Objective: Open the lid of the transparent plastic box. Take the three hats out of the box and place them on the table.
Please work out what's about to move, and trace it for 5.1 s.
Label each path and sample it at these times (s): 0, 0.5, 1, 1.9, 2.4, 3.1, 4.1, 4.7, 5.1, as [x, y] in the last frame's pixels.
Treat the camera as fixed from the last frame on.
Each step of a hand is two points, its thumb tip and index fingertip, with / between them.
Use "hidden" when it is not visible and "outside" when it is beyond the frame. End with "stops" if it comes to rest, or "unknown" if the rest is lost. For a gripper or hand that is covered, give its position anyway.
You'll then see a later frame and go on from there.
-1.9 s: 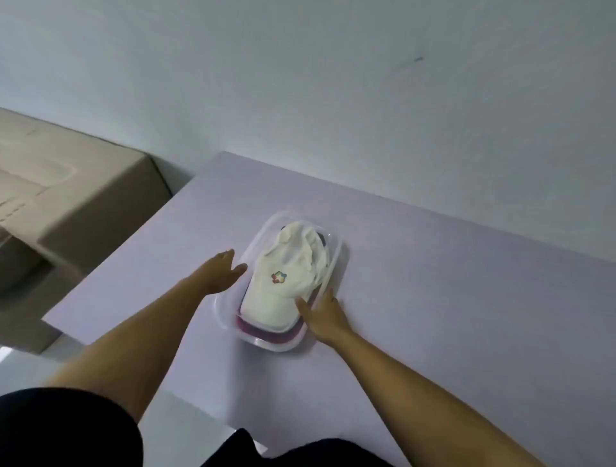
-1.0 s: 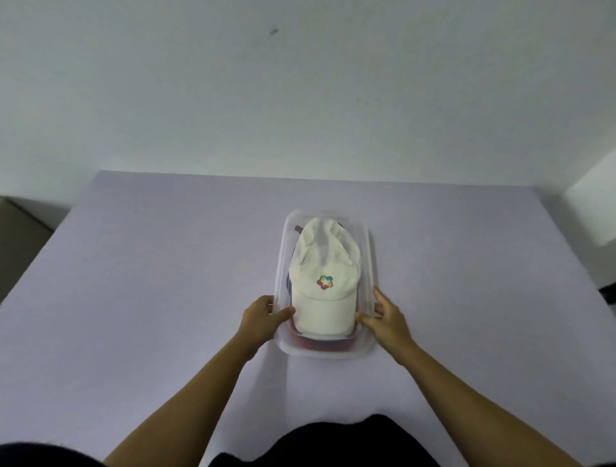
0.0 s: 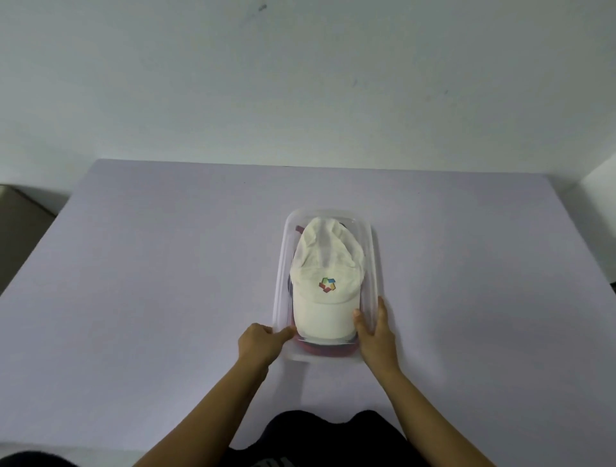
transparent plastic lid: [326, 284] [326, 285] [327, 281] [236, 284] stops
white cap with colorful logo: [327, 280] [327, 280] [327, 280] [327, 280] [327, 280] [324, 276] [417, 252] [408, 219] [408, 224]
left hand: [293, 326]/[273, 343] [290, 325]/[276, 342] [295, 318]/[281, 318] [192, 316]/[185, 303] [197, 328]/[192, 314] [290, 297]/[273, 271] [281, 293]/[274, 281] stops
right hand: [355, 310]/[378, 296] [355, 310]/[377, 296] [398, 305]/[385, 302] [367, 341]/[379, 303] [365, 342]/[377, 302] [337, 344]/[317, 287] [439, 303]/[426, 263] [431, 264]/[418, 229] [332, 316]/[323, 276]

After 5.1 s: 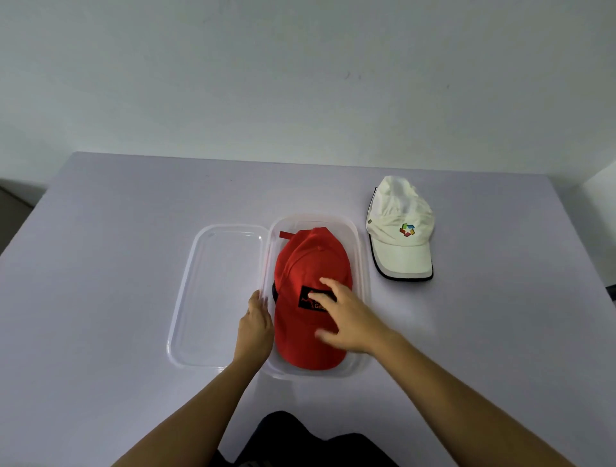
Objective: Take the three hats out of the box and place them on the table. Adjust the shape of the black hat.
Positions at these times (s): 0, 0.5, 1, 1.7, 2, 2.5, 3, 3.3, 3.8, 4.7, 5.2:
red cap with black patch: [312, 297] [313, 290] [342, 237] [465, 322] [473, 348] [484, 312] [502, 313] stops
black cap with maroon brim: hidden hidden [313, 307] [313, 307] [313, 307] [313, 307] [313, 307] [312, 305] [310, 305] [311, 304] [351, 291]
left hand: [262, 305]/[258, 292] [264, 300]/[259, 290] [262, 259]/[282, 261] [450, 299]/[458, 326] [473, 357]/[459, 338] [478, 335]/[464, 306] [308, 324]/[304, 305] [299, 333]/[295, 313] [295, 335]/[296, 312] [297, 302]/[296, 310] [311, 275]/[321, 274]
right hand: [316, 331]/[309, 287] [317, 346]/[299, 289] [382, 299]/[366, 260] [513, 395]/[523, 356] [528, 395]/[534, 371] [521, 349]/[530, 327] [343, 343]/[335, 314] [310, 327]/[329, 287] [319, 302]/[331, 283] [321, 292]/[327, 277] [388, 272]/[404, 256]

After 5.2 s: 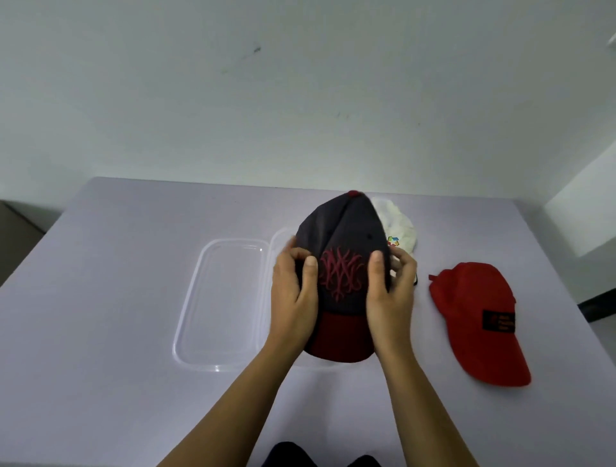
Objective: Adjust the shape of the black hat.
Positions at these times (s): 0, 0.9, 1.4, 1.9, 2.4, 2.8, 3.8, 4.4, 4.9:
black cap with maroon brim: [342, 275] [460, 302] [453, 292] [442, 269] [444, 261] [444, 265] [450, 275] [467, 256] [458, 263]
left hand: [309, 256]/[317, 255] [428, 271]/[425, 277] [416, 272]/[423, 279] [398, 277]/[414, 281] [426, 277]/[441, 280] [413, 253]/[427, 269] [454, 315]/[444, 249] [446, 276]/[465, 243] [443, 286]/[456, 259]
right hand: [370, 253]/[383, 241] [537, 294]/[498, 304] [518, 292]/[490, 296] [518, 276]/[475, 275] [480, 277]/[458, 276] [520, 274]/[472, 277] [501, 285]/[470, 283] [482, 297]/[512, 243] [495, 282]/[500, 253]

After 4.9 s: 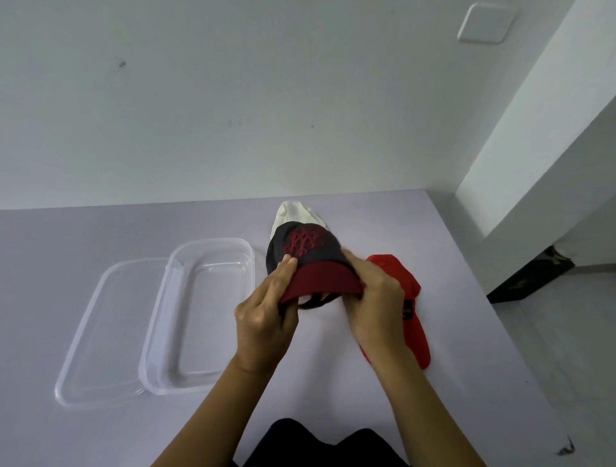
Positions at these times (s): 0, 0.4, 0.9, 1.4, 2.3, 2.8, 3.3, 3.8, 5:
black cap with maroon brim: [312, 260] [326, 256] [324, 256] [320, 246] [303, 306] [324, 317] [313, 353] [312, 355] [310, 343]
left hand: [283, 286]/[288, 258] [302, 283]/[309, 259] [303, 283]/[318, 264] [305, 285]/[291, 232] [275, 259]/[293, 256] [304, 264]/[321, 257] [305, 306]/[310, 309] [306, 297]/[306, 313] [298, 286]/[295, 305]
right hand: [341, 275]/[343, 246] [369, 282]/[363, 248] [355, 292]/[358, 253] [338, 286]/[356, 235] [360, 288]/[362, 260] [342, 275]/[330, 270] [332, 318]/[325, 314] [325, 311]/[318, 316] [323, 287]/[318, 302]

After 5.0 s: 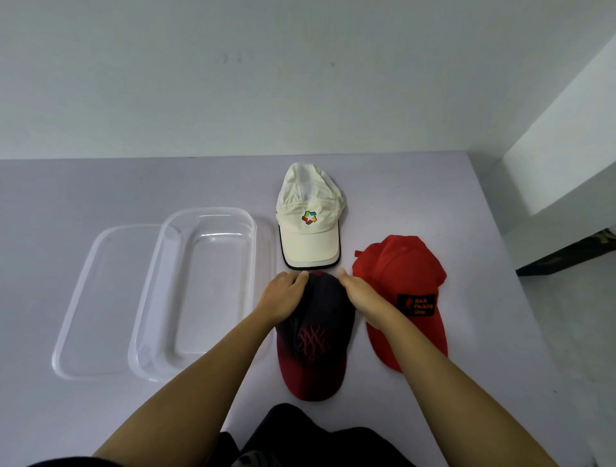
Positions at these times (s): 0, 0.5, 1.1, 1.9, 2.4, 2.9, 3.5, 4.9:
left hand: [304, 271]/[300, 291] [298, 272]/[294, 288] [300, 263]/[296, 274] [295, 273]/[298, 283] [297, 270]/[302, 280] [300, 275]/[299, 287] [298, 261]/[298, 276] [309, 279]/[308, 293]
right hand: [333, 273]/[327, 287] [327, 275]/[327, 284] [325, 266]/[317, 275] [334, 280]/[329, 281] [335, 276]/[329, 278] [318, 270]/[317, 299] [306, 270]/[305, 277] [314, 290]/[308, 290]

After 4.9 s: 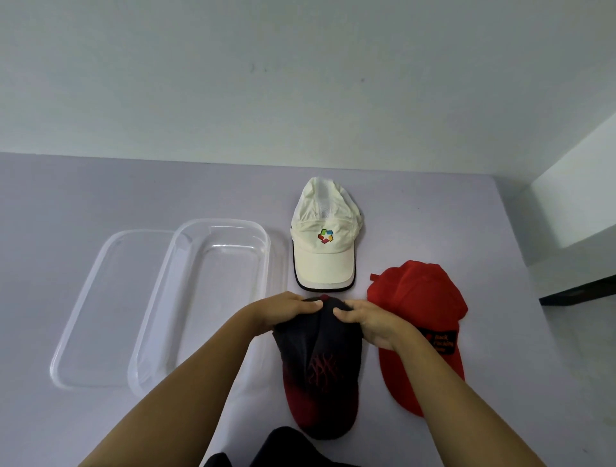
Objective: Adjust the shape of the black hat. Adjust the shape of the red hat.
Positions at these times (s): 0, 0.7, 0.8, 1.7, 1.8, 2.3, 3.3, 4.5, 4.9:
red cap with black patch: [421, 333] [421, 333] [421, 333] [421, 333] [421, 333] [421, 333] [452, 335] [448, 331] [456, 327]
black cap with maroon brim: [321, 364] [323, 361] [323, 361] [323, 366] [322, 367] [325, 369] [347, 398] stops
left hand: [324, 304]/[321, 318] [312, 289]/[302, 309] [309, 286]/[303, 306] [276, 327]/[279, 323] [271, 329]/[275, 325] [341, 399]/[331, 349] [418, 395]/[441, 352] [432, 392]/[418, 307] [451, 401]/[440, 329]
right hand: [328, 315]/[322, 314] [333, 297]/[334, 311] [337, 297]/[338, 313] [360, 326]/[359, 323] [362, 326]/[358, 322] [439, 414]/[447, 355] [487, 404]/[520, 361] [487, 407]/[517, 353] [480, 413]/[490, 357]

